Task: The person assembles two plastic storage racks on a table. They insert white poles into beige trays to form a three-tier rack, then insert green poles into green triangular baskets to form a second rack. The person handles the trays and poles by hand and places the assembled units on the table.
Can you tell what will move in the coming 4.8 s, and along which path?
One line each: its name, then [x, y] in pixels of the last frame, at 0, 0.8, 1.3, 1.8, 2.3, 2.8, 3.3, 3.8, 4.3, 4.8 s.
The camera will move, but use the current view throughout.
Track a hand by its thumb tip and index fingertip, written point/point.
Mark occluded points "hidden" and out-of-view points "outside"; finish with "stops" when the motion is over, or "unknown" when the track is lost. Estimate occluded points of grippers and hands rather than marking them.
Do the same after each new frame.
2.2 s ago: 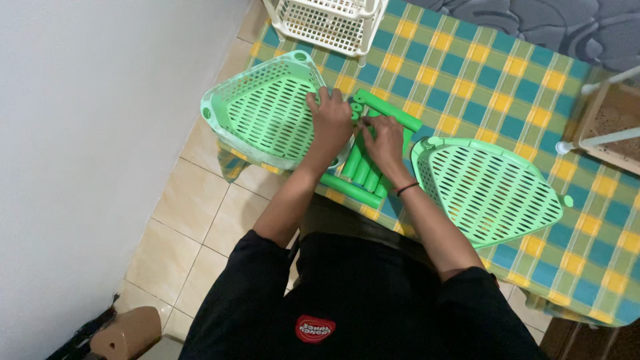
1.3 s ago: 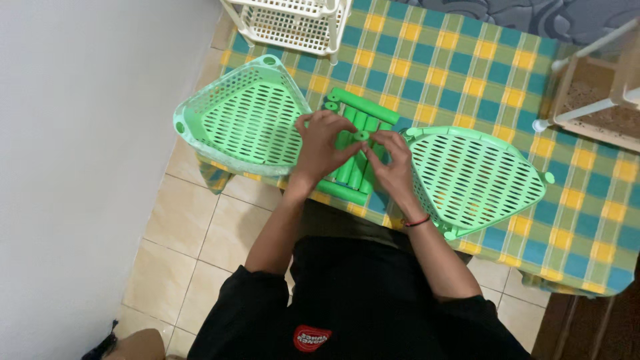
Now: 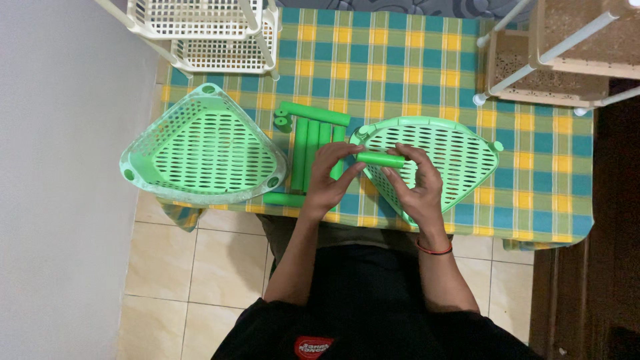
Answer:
short green plastic leg: [381, 159] [380, 158] [381, 162] [382, 168] [376, 165] [368, 162] [357, 124] stops
left hand: [363, 165]/[360, 147] [371, 171]/[363, 142] [368, 165]/[368, 158] [369, 170]/[378, 153] [367, 175]/[363, 159] [376, 168]/[367, 150] [361, 132]/[355, 115] [361, 132]/[355, 115] [362, 130]/[354, 116] [299, 137]/[289, 122]
right hand: [385, 169]/[397, 146] [387, 167]/[399, 146] [385, 170]/[396, 157] [373, 176]/[385, 161] [384, 173]/[394, 160] [374, 172]/[379, 153] [356, 135]/[364, 120] [356, 136]/[364, 121] [358, 134]/[365, 120] [325, 135]/[328, 120]

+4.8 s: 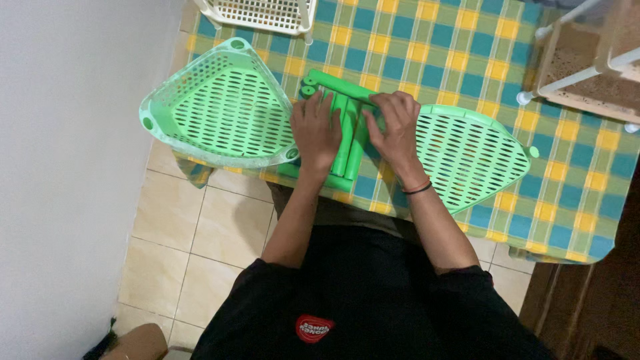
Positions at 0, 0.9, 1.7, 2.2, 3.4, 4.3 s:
short green plastic leg: [307, 92] hidden [397, 146] [410, 152] [400, 161] [416, 163]
left hand: [336, 111]/[330, 94] [320, 89]/[304, 79] [382, 146]/[377, 135] [395, 161]/[389, 139] [399, 174]/[403, 148] [404, 179]/[410, 157]
right hand: [365, 114]/[372, 98] [349, 126]/[355, 110] [398, 157]/[409, 139] [420, 163]/[437, 142] [396, 182]/[415, 146] [404, 172]/[427, 155]

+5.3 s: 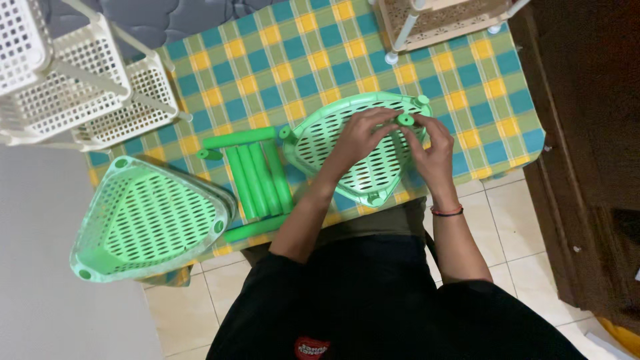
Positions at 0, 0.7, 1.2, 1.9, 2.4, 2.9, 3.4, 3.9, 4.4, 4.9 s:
short green plastic leg: [405, 121] [429, 89] [431, 92] [424, 102] stops
short green plastic leg: [209, 154] [209, 154] [209, 154] [209, 154] [223, 158] [239, 163] [301, 170] [318, 170] [309, 171] [317, 174]
left hand: [396, 128]/[400, 112] [420, 95]/[423, 83] [420, 97]/[423, 87] [301, 141]/[286, 123] [205, 161]/[197, 148] [234, 176]/[224, 159] [291, 186]/[277, 170] [305, 178]/[297, 159] [296, 176]/[294, 163] [297, 176]/[308, 169]
right hand: [405, 130]/[411, 115] [430, 99]/[437, 85] [429, 100]/[436, 88] [330, 135]/[335, 109] [238, 182]/[226, 160] [247, 185]/[239, 159] [298, 185]/[292, 163] [316, 181]/[323, 161] [307, 206]/[305, 168] [312, 187]/[308, 172]

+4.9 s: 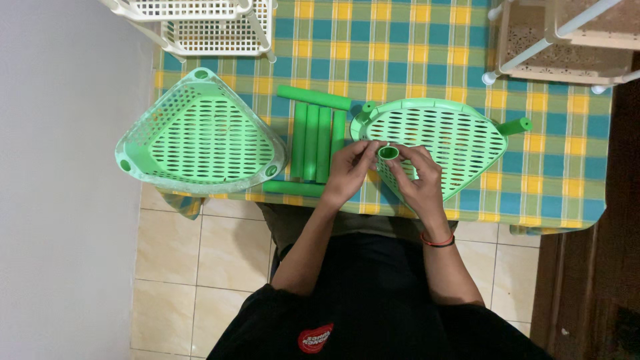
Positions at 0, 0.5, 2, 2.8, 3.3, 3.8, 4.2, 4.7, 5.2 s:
green triangular basket: [430, 149] [430, 149] [430, 149] [430, 149] [430, 149] [430, 149] [427, 134] [428, 134] [440, 125]
short green plastic leg: [388, 153] [393, 150] [428, 206] [429, 209] [428, 195] [426, 195] [427, 195] [429, 193] [463, 147]
left hand: [375, 146]/[385, 144] [385, 158]/[388, 144] [417, 210]/[423, 195] [415, 212]/[424, 198] [416, 199]/[423, 184] [414, 197]/[420, 186] [411, 200]/[417, 186] [397, 199]/[412, 188] [422, 173]/[434, 163]
right hand: [388, 161]/[393, 145] [398, 157]/[402, 153] [434, 212]/[435, 197] [428, 213]/[432, 199] [426, 202]/[429, 186] [426, 201]/[428, 188] [424, 202]/[428, 187] [428, 202]/[434, 191] [442, 185]/[467, 156]

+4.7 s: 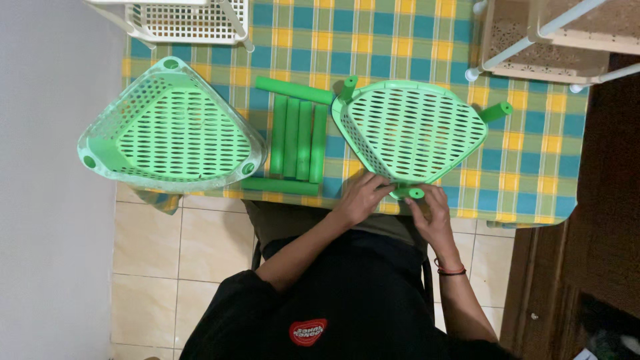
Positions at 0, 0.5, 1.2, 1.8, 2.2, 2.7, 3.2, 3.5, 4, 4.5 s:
green triangular basket: [410, 132] [424, 125] [443, 141] [444, 142] [448, 145] [437, 142] [485, 157] [463, 156] [469, 156] [449, 152]
short green plastic leg: [496, 112] [496, 112] [496, 112] [496, 112] [496, 112] [496, 112] [496, 112] [496, 112] [503, 148] [445, 147]
short green plastic leg: [410, 192] [444, 148] [466, 137] [457, 143] [458, 147] [468, 142] [415, 109] stops
left hand: [378, 198]/[394, 187] [403, 173]/[415, 164] [424, 173]/[435, 152] [419, 182]/[463, 113] [420, 185]/[463, 118] [418, 167]/[472, 149] [404, 147]/[404, 123] [378, 126]/[361, 105] [397, 186]/[397, 100] [427, 212]/[454, 126]
right hand: [409, 201]/[415, 190] [422, 186]/[448, 157] [434, 184]/[509, 106] [434, 185]/[491, 110] [438, 191]/[485, 114] [432, 188]/[516, 117] [503, 188]/outside [516, 205]/outside [450, 191]/[566, 119] [419, 187]/[492, 118]

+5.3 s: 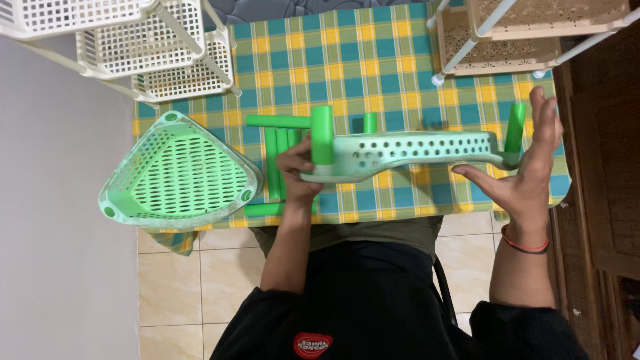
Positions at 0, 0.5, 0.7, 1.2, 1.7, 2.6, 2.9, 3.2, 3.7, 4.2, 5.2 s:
green triangular basket: [410, 153] [400, 155] [401, 151] [425, 136] [392, 137] [432, 150] [411, 140] [381, 138] [368, 119] [395, 129] [341, 59]
short green plastic leg: [515, 128] [515, 128] [515, 128] [515, 128] [441, 147] [400, 132] [322, 109] hidden hidden hidden hidden
left hand: [322, 188]/[312, 166] [285, 186]/[282, 165] [285, 175]/[281, 155] [359, 159]/[326, 112] [439, 219]/[436, 102] [418, 195]/[404, 93] [350, 147]/[315, 84] [289, 141]/[286, 107] [276, 144]/[293, 127] [317, 174]/[309, 158] [271, 86]/[269, 77]
right hand: [453, 172]/[551, 101] [462, 164]/[544, 104] [476, 161]/[547, 104] [483, 153]/[571, 130] [416, 167]/[483, 130] [434, 157]/[525, 129] [470, 139]/[519, 111] [462, 149]/[500, 114] [454, 163]/[471, 141] [478, 156]/[492, 138] [410, 80]/[425, 58]

